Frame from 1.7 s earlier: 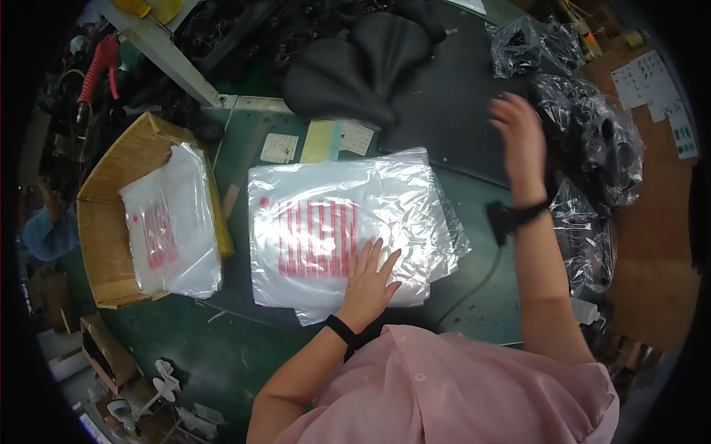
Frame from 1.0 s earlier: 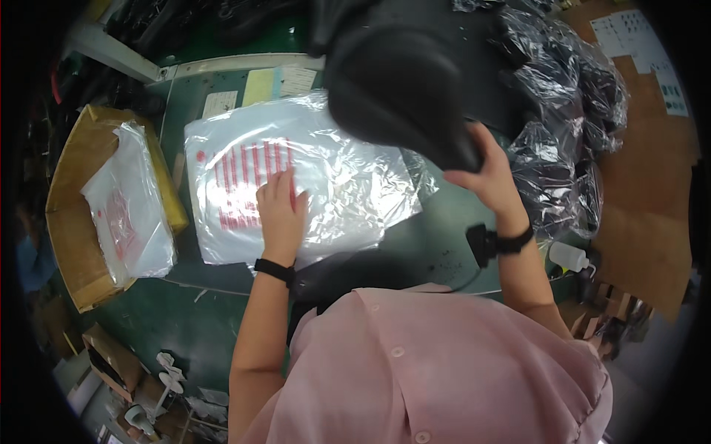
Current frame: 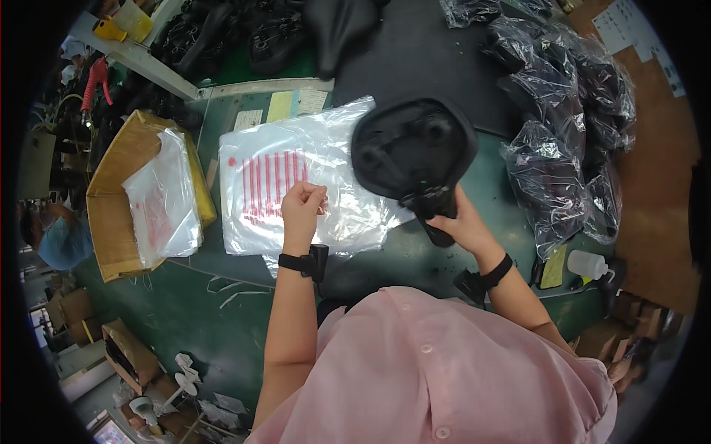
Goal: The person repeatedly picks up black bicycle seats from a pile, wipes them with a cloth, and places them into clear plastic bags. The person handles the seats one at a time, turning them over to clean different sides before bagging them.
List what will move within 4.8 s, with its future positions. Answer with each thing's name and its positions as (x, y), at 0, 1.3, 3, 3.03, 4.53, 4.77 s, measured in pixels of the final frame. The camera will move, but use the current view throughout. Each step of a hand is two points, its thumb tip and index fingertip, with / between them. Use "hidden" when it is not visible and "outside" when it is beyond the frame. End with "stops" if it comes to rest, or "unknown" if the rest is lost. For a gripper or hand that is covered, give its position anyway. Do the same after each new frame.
black bicycle seat: (337, 22) (342, 20) (470, 140) (455, 137) hidden hidden
left hand: (318, 188)/(321, 187) (388, 228)/(381, 192) (332, 190)/(331, 192) (330, 188)/(331, 190) (359, 246)/(362, 213) (361, 243)/(361, 211)
right hand: (425, 220)/(432, 180) (324, 60)/(355, 58) (461, 226)/(454, 203) (449, 228)/(445, 202) (336, 45)/(325, 19) (321, 57)/(319, 34)

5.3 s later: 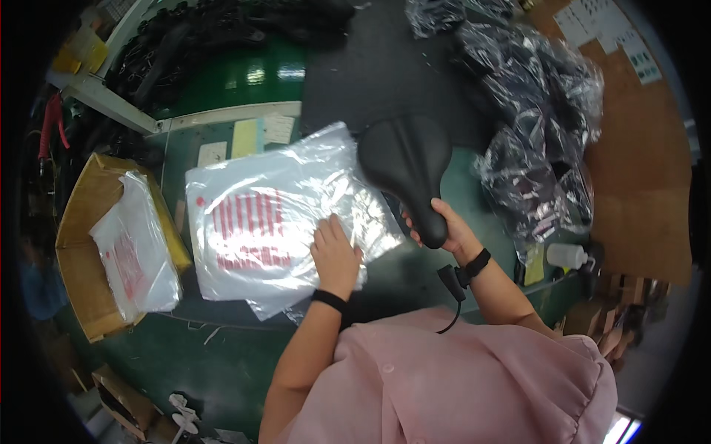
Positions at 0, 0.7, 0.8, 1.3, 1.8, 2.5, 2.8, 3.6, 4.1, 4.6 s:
black bicycle seat: (408, 164) (446, 201) (424, 191) (291, 230) (429, 112) hidden hidden hidden hidden hidden
black bicycle seat: hidden hidden hidden hidden outside (316, 1) (356, 80) (397, 175) (425, 208) (304, 244)
clear plastic bag with red print: (272, 224) (271, 222) (270, 225) (263, 239) (423, 128) hidden hidden hidden hidden hidden
clear plastic bag with red print: hidden hidden hidden hidden hidden (272, 230) (272, 230) (267, 227) (266, 229) (262, 245)
left hand: (355, 249)/(333, 219) (298, 220)/(299, 226) (291, 222)/(293, 223) (297, 255)/(303, 246) (413, 291)/(427, 265) (341, 271)/(345, 264) (335, 262)/(338, 257) (333, 240)/(324, 232) (308, 233)/(311, 238) (234, 240)/(241, 239)
right hand: (433, 199)/(406, 211) (448, 240)/(434, 233) (428, 251)/(424, 223) (348, 266)/(350, 239) (463, 163)/(443, 160) (345, 18)/outside (402, 139)/(384, 102) (439, 219)/(437, 195) (442, 260)/(435, 226) (361, 274)/(359, 243)

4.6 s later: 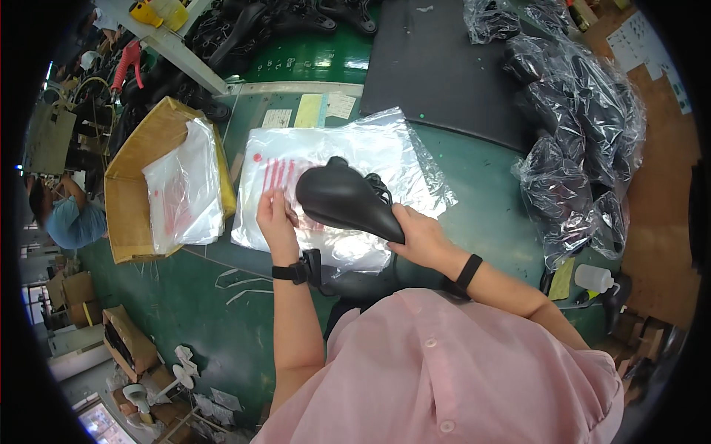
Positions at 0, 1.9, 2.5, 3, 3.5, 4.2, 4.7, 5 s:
black bicycle seat: (347, 13) (454, 120) (485, 195) (481, 193) (413, 149) (358, 194) (327, 211) (356, 173)
clear plastic bag with red print: hidden (313, 193) (316, 196) (312, 194) (311, 196) (306, 202) (301, 204) (358, 184)
left hand: (282, 191)/(288, 192) (386, 234)/(371, 202) (361, 201)/(360, 207) (375, 213)/(365, 212) (346, 203)/(344, 207) (271, 189)/(282, 188) (322, 225)/(325, 215) (414, 295)/(431, 277)
right hand: (392, 244)/(395, 214) (493, 176)/(451, 177) (490, 231)/(472, 232) (489, 225)/(473, 229) (426, 234)/(444, 191) (400, 243)/(411, 211) (376, 250)/(380, 228) (395, 223)/(389, 219)

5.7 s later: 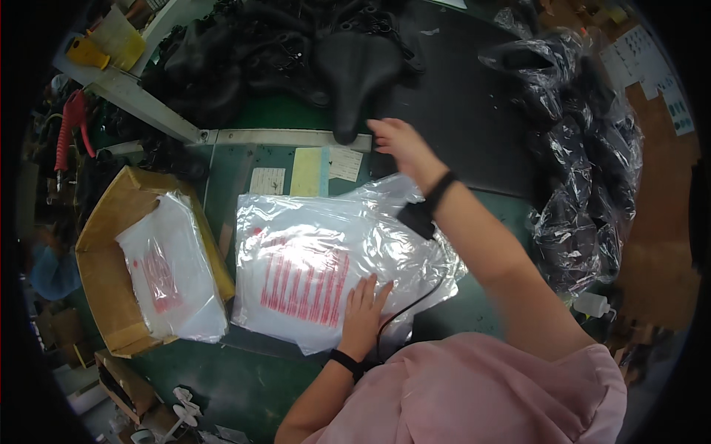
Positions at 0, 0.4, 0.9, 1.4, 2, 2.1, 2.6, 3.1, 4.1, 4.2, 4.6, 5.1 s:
black bicycle seat: (355, 72) (373, 78) (517, 285) (525, 301) (386, 303) (390, 290) (423, 361) (380, 354) (426, 250) (472, 203) hidden hidden
black bicycle seat: (281, 69) (281, 69) (281, 69) (281, 69) (281, 69) (281, 69) (281, 69) (281, 69) (281, 69) (281, 69) (281, 69) (405, 125)
clear plastic bag with red print: (322, 272) (322, 272) (322, 272) (321, 270) (320, 286) (322, 286) (328, 295) (331, 330) (423, 245) (461, 203) hidden hidden
left hand: (393, 315)/(391, 284) (390, 313)/(389, 282) (406, 286)/(388, 261) (367, 275)/(362, 284) (372, 294)/(371, 292) (343, 301)/(344, 299) (320, 299)/(327, 292) (393, 328)/(389, 317) (528, 332)/(522, 327) (521, 337)/(524, 322) (356, 316)/(345, 286) (363, 277)/(344, 246)
right hand: (381, 116)/(380, 119) (384, 99)/(368, 112) (506, 292)/(491, 296) (506, 295)/(488, 295) (396, 301)/(385, 273) (396, 293)/(388, 268) (435, 325)/(444, 282) (416, 339)/(411, 305) (442, 285)/(449, 257) (492, 236)/(488, 222) (375, 106)/(396, 86) (449, 143)/(433, 141)

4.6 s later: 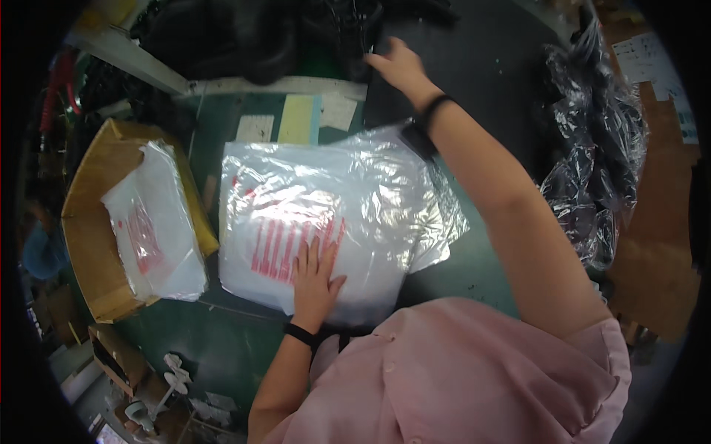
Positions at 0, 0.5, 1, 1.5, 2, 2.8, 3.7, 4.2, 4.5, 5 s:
black bicycle seat: (353, 22) (400, 69) (520, 241) (516, 242) (473, 233) (430, 294) (423, 213) (517, 89) hidden hidden
black bicycle seat: (228, 10) (228, 10) (228, 10) (228, 10) (228, 10) (228, 10) (228, 10) (228, 10) (228, 10) (307, 60)
clear plastic bag with red print: (311, 233) (311, 233) (359, 254) (350, 259) (353, 271) (367, 309) (475, 250) (510, 95) hidden hidden
left hand: (343, 276)/(332, 242) (351, 233)/(332, 200) (378, 236)/(372, 230) (365, 230)/(358, 232) (372, 241)/(376, 238) (309, 254)/(315, 245) (407, 333)/(417, 321) (456, 242)/(469, 226) (340, 236)/(342, 217) (318, 234)/(311, 201)
right hand: (371, 57)/(394, 40) (448, 96)/(430, 93) (498, 259)/(468, 248) (491, 246)/(468, 247) (448, 275)/(434, 232) (435, 290)/(447, 244) (425, 261)/(405, 251) (530, 147)/(516, 140) (444, 40)/(419, 44) (377, 68)/(351, 77)

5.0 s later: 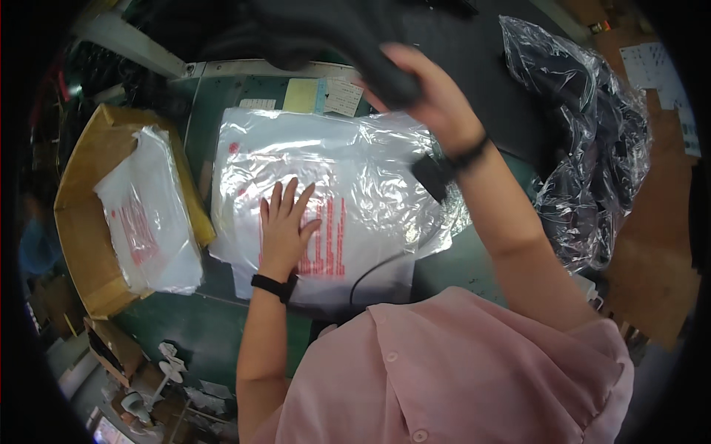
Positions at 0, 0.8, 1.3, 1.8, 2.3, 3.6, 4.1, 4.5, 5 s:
black bicycle seat: (339, 33) (492, 215) (490, 213) (494, 215) (419, 205) (420, 177) hidden hidden hidden
black bicycle seat: (292, 31) (292, 31) (292, 31) (292, 31) (292, 31) (292, 31) (292, 31) (359, 30) (496, 210)
clear plastic bag with red print: (317, 211) (317, 211) (317, 211) (296, 212) (305, 227) (434, 177) hidden hidden hidden
clear plastic bag with red print: hidden hidden hidden hidden hidden (317, 229) (313, 214) (306, 207) (311, 212)
left hand: (318, 222)/(312, 188) (406, 238)/(403, 206) (396, 255)/(399, 223) (350, 239)/(342, 239) (364, 244)/(364, 248) (505, 341)/(507, 337) (345, 261)/(347, 249) (335, 256)/(335, 246) (385, 240)/(375, 222)
right hand: (394, 53)/(365, 60) (489, 250)/(466, 245) (487, 248)/(466, 243) (489, 248)/(467, 245) (442, 286)/(434, 247) (453, 237)/(439, 222) (360, 59)/(338, 69) (321, 18)/(298, 30) (494, 264)/(473, 249)

